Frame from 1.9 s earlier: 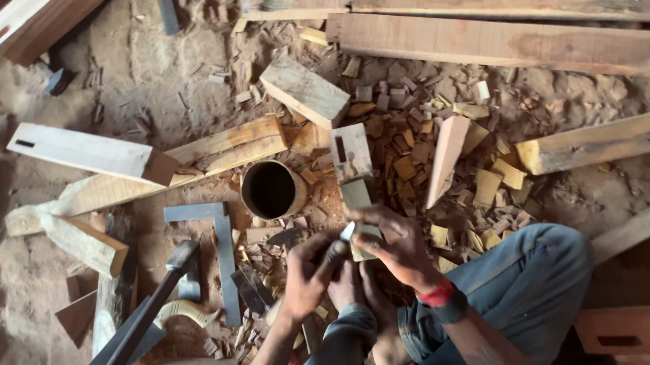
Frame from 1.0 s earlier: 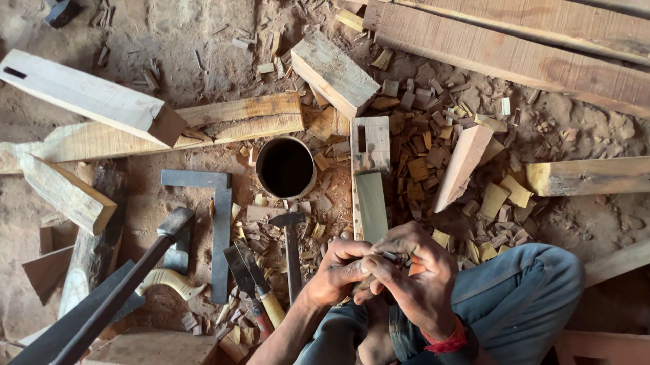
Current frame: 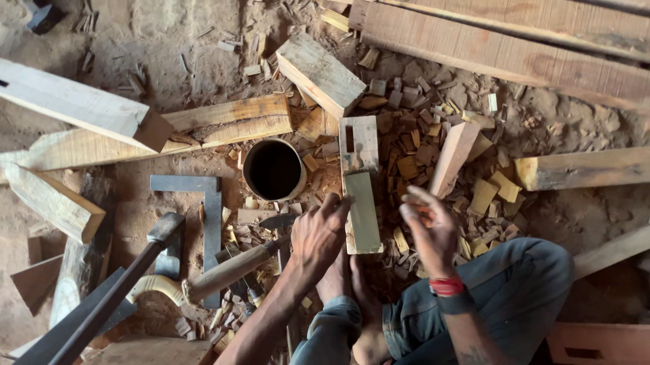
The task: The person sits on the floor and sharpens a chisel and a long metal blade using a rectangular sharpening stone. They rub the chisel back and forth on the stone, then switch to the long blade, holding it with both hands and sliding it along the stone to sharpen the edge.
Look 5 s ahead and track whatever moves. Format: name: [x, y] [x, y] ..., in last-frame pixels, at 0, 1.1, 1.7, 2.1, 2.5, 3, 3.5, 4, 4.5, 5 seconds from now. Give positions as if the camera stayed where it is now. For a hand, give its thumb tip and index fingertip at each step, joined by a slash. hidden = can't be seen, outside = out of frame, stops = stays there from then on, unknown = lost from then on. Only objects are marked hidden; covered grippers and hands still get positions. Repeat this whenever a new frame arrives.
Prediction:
wooden-handled chisel: [266, 250] [246, 222] [266, 252] [265, 251] [257, 228] [266, 253] [264, 269] [264, 266] [264, 256] [256, 231]
left hand: [329, 215]/[347, 201] [323, 207]/[330, 200] [333, 234]/[339, 217] [325, 228]/[328, 218] [327, 214]/[331, 204] [337, 231]/[336, 219] [334, 246]/[341, 230] [332, 243]/[341, 230] [331, 241]/[342, 221] [330, 221]/[329, 201]
right hand: [406, 210]/[411, 190] [327, 241]/[336, 195] [338, 267]/[344, 220] [336, 267]/[342, 218] [334, 253]/[341, 206] [338, 269]/[347, 223] [338, 279]/[350, 233] [339, 277]/[346, 236] [340, 272]/[348, 225] [334, 253]/[344, 209]

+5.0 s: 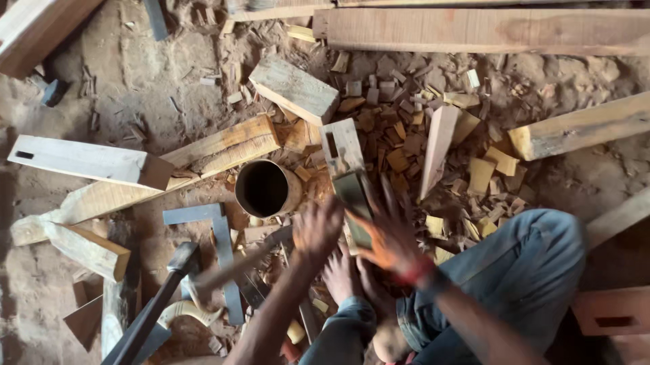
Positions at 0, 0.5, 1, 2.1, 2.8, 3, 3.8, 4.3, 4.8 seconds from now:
wooden-handled chisel: [269, 243] [264, 237] [268, 236] [290, 290] [271, 236] [288, 288] [285, 282] [288, 290] [286, 278]
left hand: [340, 223]/[336, 203] [332, 209]/[336, 195] [329, 207]/[333, 199] [351, 243]/[361, 229] [331, 208]/[335, 199] [348, 242]/[344, 224] [343, 246]/[352, 232] stops
right hand: [345, 254]/[349, 208] [344, 249]/[342, 199] [342, 244]/[339, 196] [359, 277]/[359, 236] [350, 246]/[344, 199] [373, 264]/[358, 236] [357, 280]/[354, 232] [359, 286]/[360, 237] [354, 275]/[355, 229]

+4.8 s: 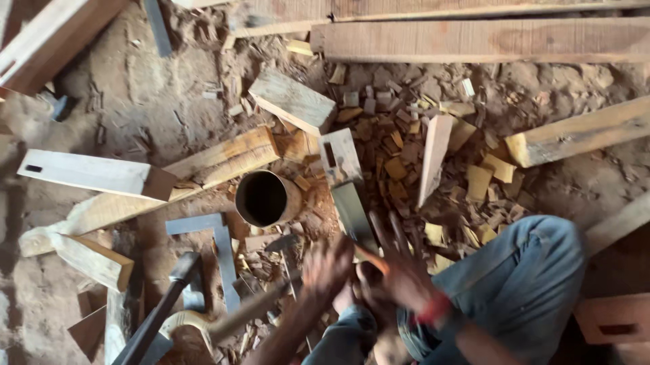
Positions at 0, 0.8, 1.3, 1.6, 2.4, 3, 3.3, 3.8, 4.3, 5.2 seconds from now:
wooden-handled chisel: [284, 287] [288, 293] [283, 289] [282, 275] [275, 263] [290, 300] [278, 263] [287, 287] [292, 301] [302, 205]
left hand: [341, 253]/[352, 237] [345, 251]/[350, 236] [342, 254]/[351, 237] [344, 244]/[346, 227] [336, 232]/[340, 224] [347, 256]/[347, 235] [339, 227]/[341, 220] [346, 246]/[345, 235] [350, 253]/[354, 242] [312, 199]/[311, 191]
right hand: [352, 283]/[352, 238] [353, 283]/[354, 238] [356, 282]/[356, 240] [350, 284]/[351, 227] [353, 268]/[349, 221] [356, 278]/[357, 243] [354, 264]/[349, 218] [353, 282]/[353, 232] [359, 291]/[357, 245] [330, 233]/[337, 181]

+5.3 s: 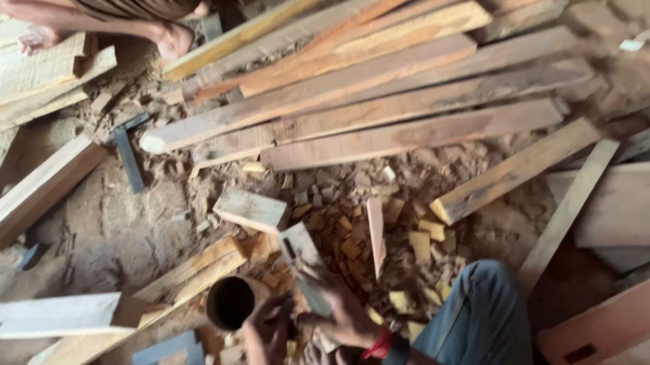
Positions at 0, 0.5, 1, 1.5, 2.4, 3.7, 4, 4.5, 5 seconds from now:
wooden-handled chisel: [272, 326] outside outside [328, 350] outside [296, 354] [294, 349] [289, 338] [288, 337]
left hand: [294, 298]/[293, 291] [319, 341]/[326, 334] [339, 349]/[344, 324] [338, 331]/[326, 308] [331, 347]/[340, 314] [326, 316]/[334, 292] [328, 307]/[328, 286] [328, 304]/[328, 283] [324, 308]/[325, 293]
right hand: [301, 322]/[302, 277] [333, 340]/[321, 321] [341, 333]/[336, 322] [337, 298]/[335, 286] [362, 342]/[346, 307] [349, 324]/[339, 276] [347, 313]/[334, 270] [354, 308]/[337, 267] [348, 309]/[333, 268]

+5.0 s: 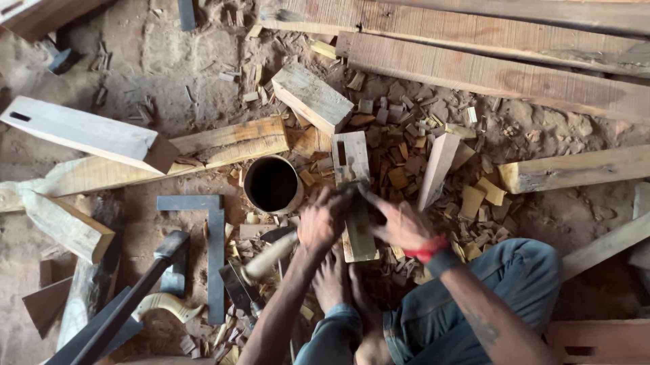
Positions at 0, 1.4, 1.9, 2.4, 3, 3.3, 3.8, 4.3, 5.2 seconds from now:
wooden-handled chisel: [299, 235] [306, 246] [306, 260] [309, 273] [307, 266] [304, 253] [301, 259] [303, 267] [298, 240]
left hand: [339, 223]/[344, 211] [350, 217]/[358, 204] [351, 238]/[358, 219] [350, 249]/[363, 226] [346, 246]/[361, 220] [345, 222]/[356, 209] [338, 243]/[357, 220] [344, 240]/[359, 218] [337, 220]/[346, 201]
right hand: [368, 233]/[367, 190] [373, 242]/[377, 201] [369, 259]/[376, 209] [375, 271]/[379, 222] [371, 260]/[373, 212] [368, 251]/[371, 199] [359, 263]/[368, 212] [360, 266]/[370, 214] [364, 234]/[361, 187]

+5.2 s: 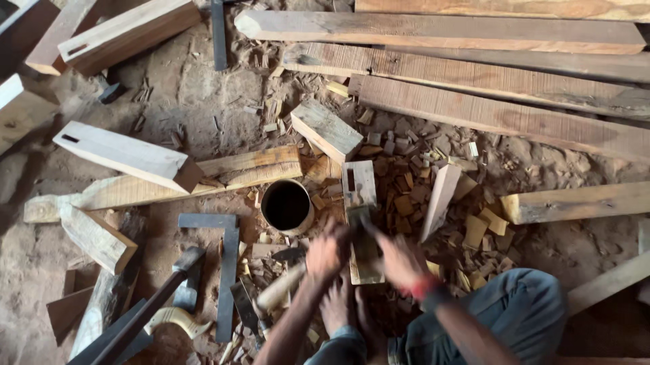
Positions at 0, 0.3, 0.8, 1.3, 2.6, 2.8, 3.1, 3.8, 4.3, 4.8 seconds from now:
wooden-handled chisel: [307, 265] [308, 280] [306, 269] [304, 260] [352, 283] [354, 284] [354, 288] [352, 286] [354, 286] [290, 281]
left hand: [345, 248]/[354, 229] [339, 271]/[357, 245] [342, 251]/[352, 241] [343, 241]/[355, 228] [357, 249]/[368, 245] [362, 250]/[369, 246] [357, 253]/[368, 249] [373, 264]/[372, 253] [372, 262]/[368, 247] [350, 250]/[358, 236]
right hand: [371, 261]/[369, 215] [363, 281]/[372, 232] [363, 275]/[373, 228] [364, 264]/[369, 219] [369, 241]/[365, 233] [372, 229]/[375, 233] [363, 237]/[376, 236] [373, 244]/[377, 231] [375, 243]/[381, 232] [399, 242]/[403, 231]

